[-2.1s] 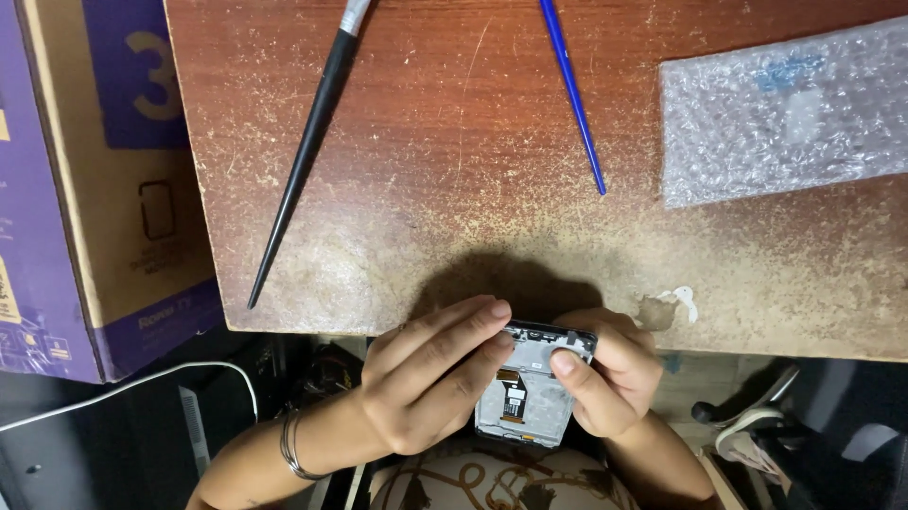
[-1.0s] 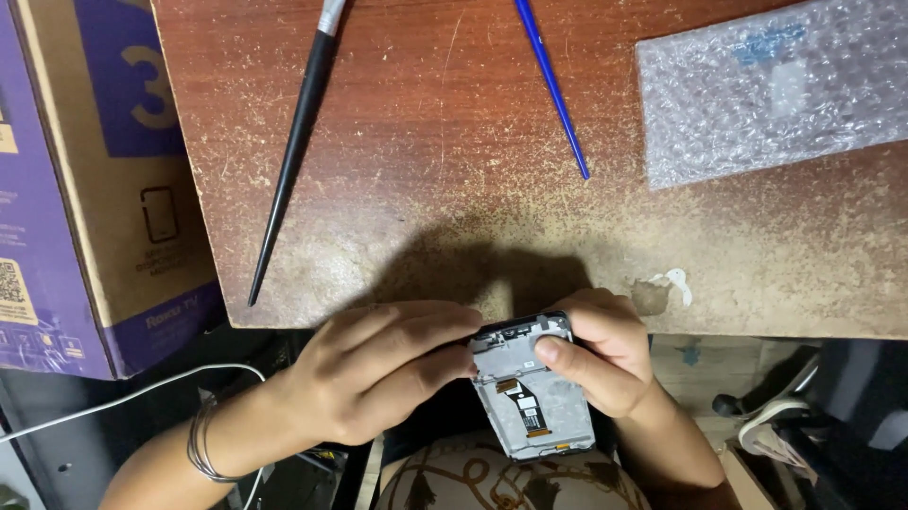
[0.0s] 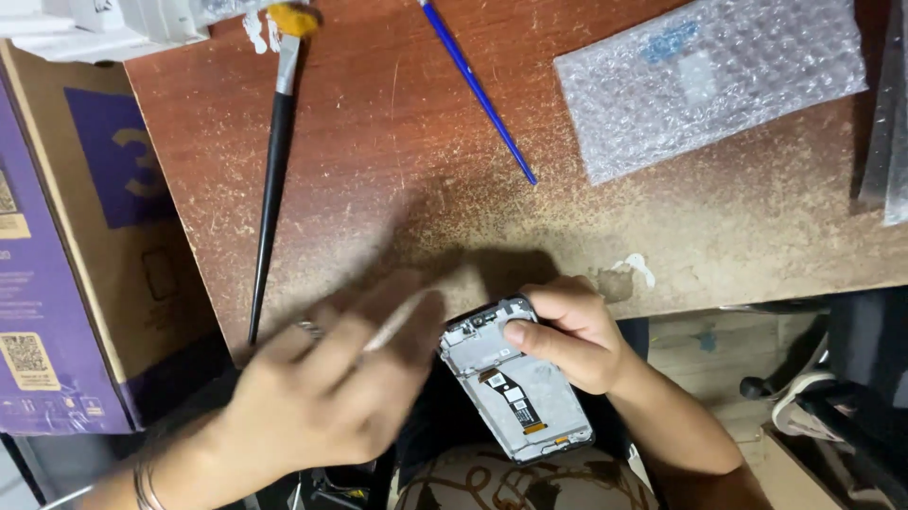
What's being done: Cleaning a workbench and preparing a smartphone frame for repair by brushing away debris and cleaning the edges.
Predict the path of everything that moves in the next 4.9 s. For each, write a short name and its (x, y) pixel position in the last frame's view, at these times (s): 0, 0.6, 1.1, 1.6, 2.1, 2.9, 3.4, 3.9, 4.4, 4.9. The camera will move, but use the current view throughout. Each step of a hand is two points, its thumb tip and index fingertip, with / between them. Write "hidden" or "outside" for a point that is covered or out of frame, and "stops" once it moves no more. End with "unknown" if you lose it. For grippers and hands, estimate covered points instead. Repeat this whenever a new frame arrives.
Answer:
cracked phone screen assembly with angled flex cable: (515, 380) (514, 381) (511, 390) (513, 398) (505, 386) (503, 383) (372, 439) (319, 427) (346, 398) (401, 393)
small blue paintbrush: (472, 82) (472, 82) (472, 82) (472, 82) (472, 82) (472, 82) (472, 82) (457, 84) (489, 467) (477, 484)
left hand: (427, 355)/(440, 320) (433, 367)/(442, 317) (433, 367)/(436, 334) (432, 350)/(430, 342) (411, 419)/(408, 407) (342, 431)/(383, 410) (299, 459)/(384, 341) (248, 406)/(372, 353) (281, 391)/(383, 305) (337, 399)/(434, 297)
right hand: (506, 331)/(543, 347) (495, 322)/(535, 342) (484, 320)/(523, 339) (481, 322)/(522, 340) (495, 326)/(534, 342) (509, 323)/(530, 342) (416, 378)/(417, 377) (498, 134)/(512, 120) outside/(536, 493) outside/(542, 496)

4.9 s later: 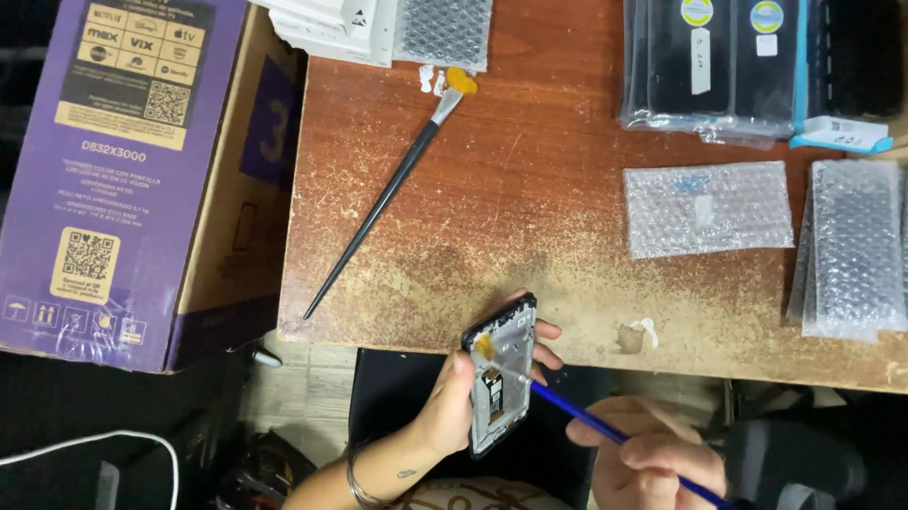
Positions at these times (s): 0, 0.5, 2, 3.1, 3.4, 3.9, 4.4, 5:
cracked phone screen assembly with angled flex cable: (499, 373) (514, 379) (508, 381) (508, 370) (506, 375) (490, 361) (438, 350) (468, 360)
small blue paintbrush: (602, 428) (625, 416) (662, 414) (648, 427) (605, 438) (587, 454) (563, 461) (584, 423)
left hand: (460, 360)/(527, 305) (467, 352)/(553, 323) (450, 365)/(531, 305) (464, 376)/(524, 303) (454, 376)/(528, 305) (421, 350)/(531, 309) (361, 388)/(446, 282) (394, 361)/(521, 308)
right hand: (670, 474)/(640, 450) (679, 467)/(653, 460) (726, 450)/(688, 443) (703, 467)/(653, 442) (667, 474)/(648, 460) (638, 497)/(612, 492) (590, 465)/(590, 481) (638, 470)/(618, 480)

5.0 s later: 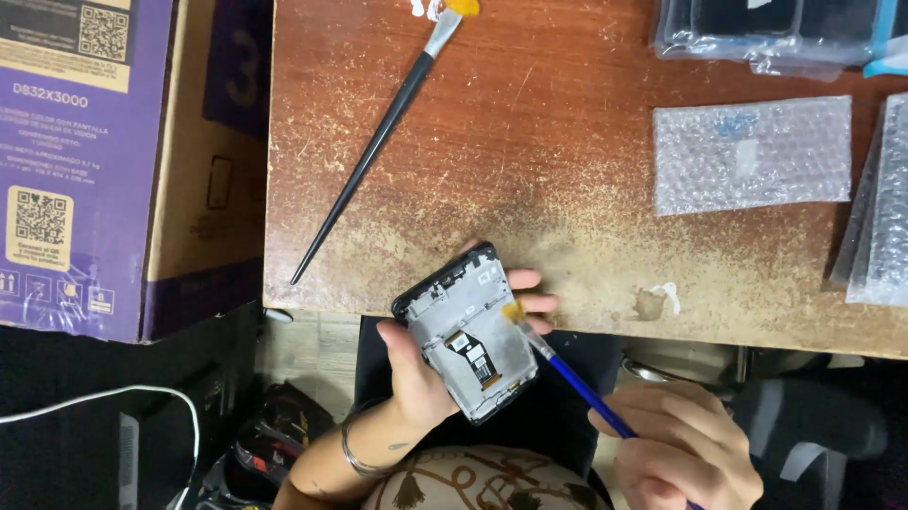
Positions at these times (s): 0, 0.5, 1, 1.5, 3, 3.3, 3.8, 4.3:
cracked phone screen assembly with angled flex cable: (467, 333) (472, 330) (473, 349) (452, 345) (427, 323) (488, 314) (522, 337) (521, 341)
small blue paintbrush: (596, 405) (613, 413) (623, 370) (576, 485) (591, 459) (636, 436) (611, 405) (599, 387)
left hand: (382, 334)/(529, 274) (380, 327)/(532, 274) (370, 372)/(525, 289) (339, 377)/(490, 282) (315, 336)/(440, 250) (416, 283)/(447, 236) (442, 292)/(565, 286) (435, 291)/(574, 302)
right hand: (657, 464)/(631, 465) (662, 475)/(648, 459) (621, 420)/(627, 401) outside outside/(613, 486) outside/(658, 469) (642, 468)/(597, 402) (625, 448)/(586, 393)

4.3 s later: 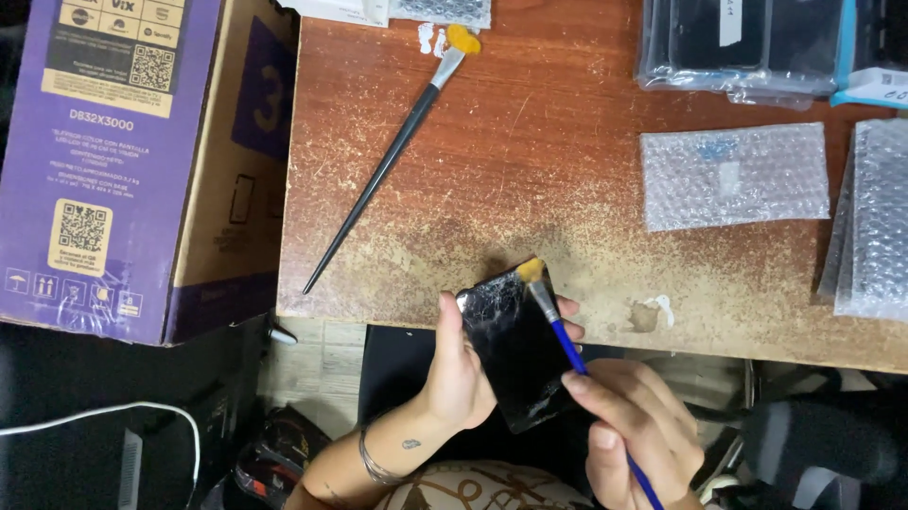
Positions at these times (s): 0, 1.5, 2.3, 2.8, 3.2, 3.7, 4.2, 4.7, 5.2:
cracked phone screen assembly with angled flex cable: (516, 344) (389, 333) (492, 315) (543, 338) (561, 342) (618, 354) hidden hidden hidden
small blue paintbrush: (586, 377) (587, 200) stops
bubble wrap pouch with blue mark: (735, 176) (746, 207) (680, 359) (637, 376) (651, 399) (682, 385) outside outside outside
bubble wrap pouch with barcode label: (440, 11) (440, 11) (440, 11) (440, 11) (440, 11) (440, 11) (440, 11) (440, 11) outside
left hand: (436, 295)/(567, 308) (235, 386)/(355, 227) (344, 359)/(468, 194) (449, 386)/(518, 233) (580, 432)/(561, 276) (613, 401)/(627, 302) (461, 319)/(470, 296) (380, 293)/(389, 283) (380, 293)/(392, 286)
right hand: (611, 435)/(576, 387) (717, 255)/(727, 132) (661, 379)/(642, 292) (623, 411)/(614, 298) (595, 433)/(605, 302) (597, 415)/(634, 287) (825, 192)/outside (884, 173)/outside outside

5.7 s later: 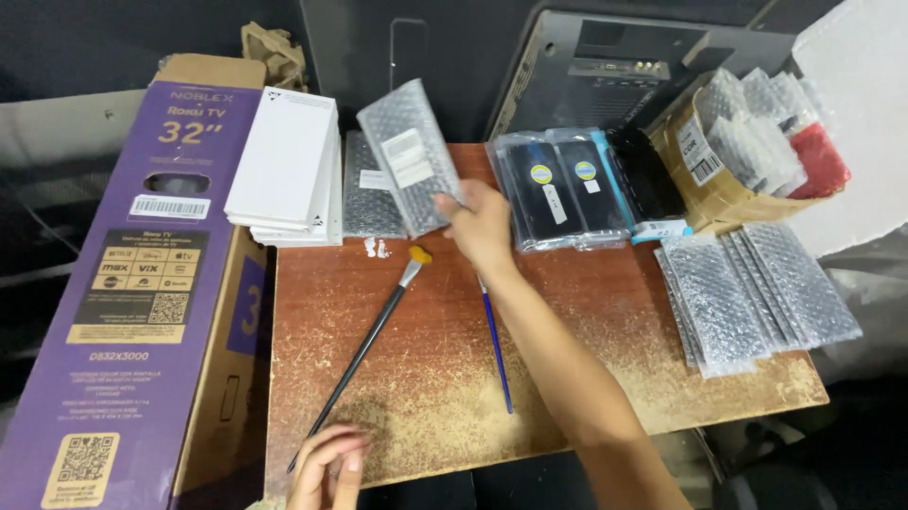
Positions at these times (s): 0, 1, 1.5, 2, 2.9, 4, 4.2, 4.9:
small blue paintbrush: (495, 337) (495, 337) (495, 337) (495, 337) (495, 337) (534, 383) (619, 392) outside
bubble wrap pouch with barcode label: (411, 157) (534, 442) (559, 418) (580, 367) (602, 310) stops
phone screen assembly with straight flex cable: (411, 157) (533, 440) (546, 431) (477, 407) (420, 472) (449, 483) (449, 479) (460, 452)
left hand: (358, 451)/(370, 439) (454, 446)/(488, 443) (485, 481)/(487, 444) (449, 466)/(436, 443) (343, 467)/(451, 413) (429, 471)/(457, 430) (436, 476)/(454, 425) (471, 480)/(455, 425)
right hand: (437, 200)/(440, 194) (592, 427)/(606, 404) (613, 407)/(663, 377) unknown

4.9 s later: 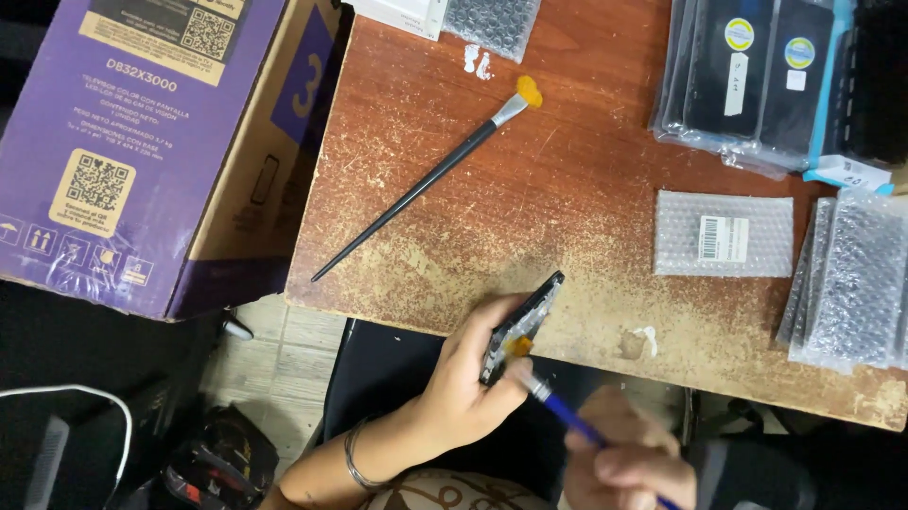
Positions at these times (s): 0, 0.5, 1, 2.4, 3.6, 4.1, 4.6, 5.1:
small blue paintbrush: (589, 432) (674, 413) (784, 430) (762, 405) (640, 362) (652, 367) (665, 362) (675, 353)
phone screen assembly with straight flex cable: (519, 330) (522, 343) (542, 373) (545, 387) (549, 405) (555, 410) (563, 410) (568, 406)
left hand: (525, 363)/(521, 300) (535, 372)/(534, 313) (544, 388)/(561, 339) (543, 379)/(551, 341) (537, 369)/(555, 346) (541, 372)/(556, 355) (548, 375)/(560, 353) (555, 372)/(570, 351)
right hand: (621, 469)/(617, 454) (674, 440)/(653, 425) (783, 485)/(741, 453) (680, 440)/(689, 421) (585, 384)/(608, 375) (590, 390)/(612, 383) (597, 390)/(621, 385) (600, 383)/(624, 378)

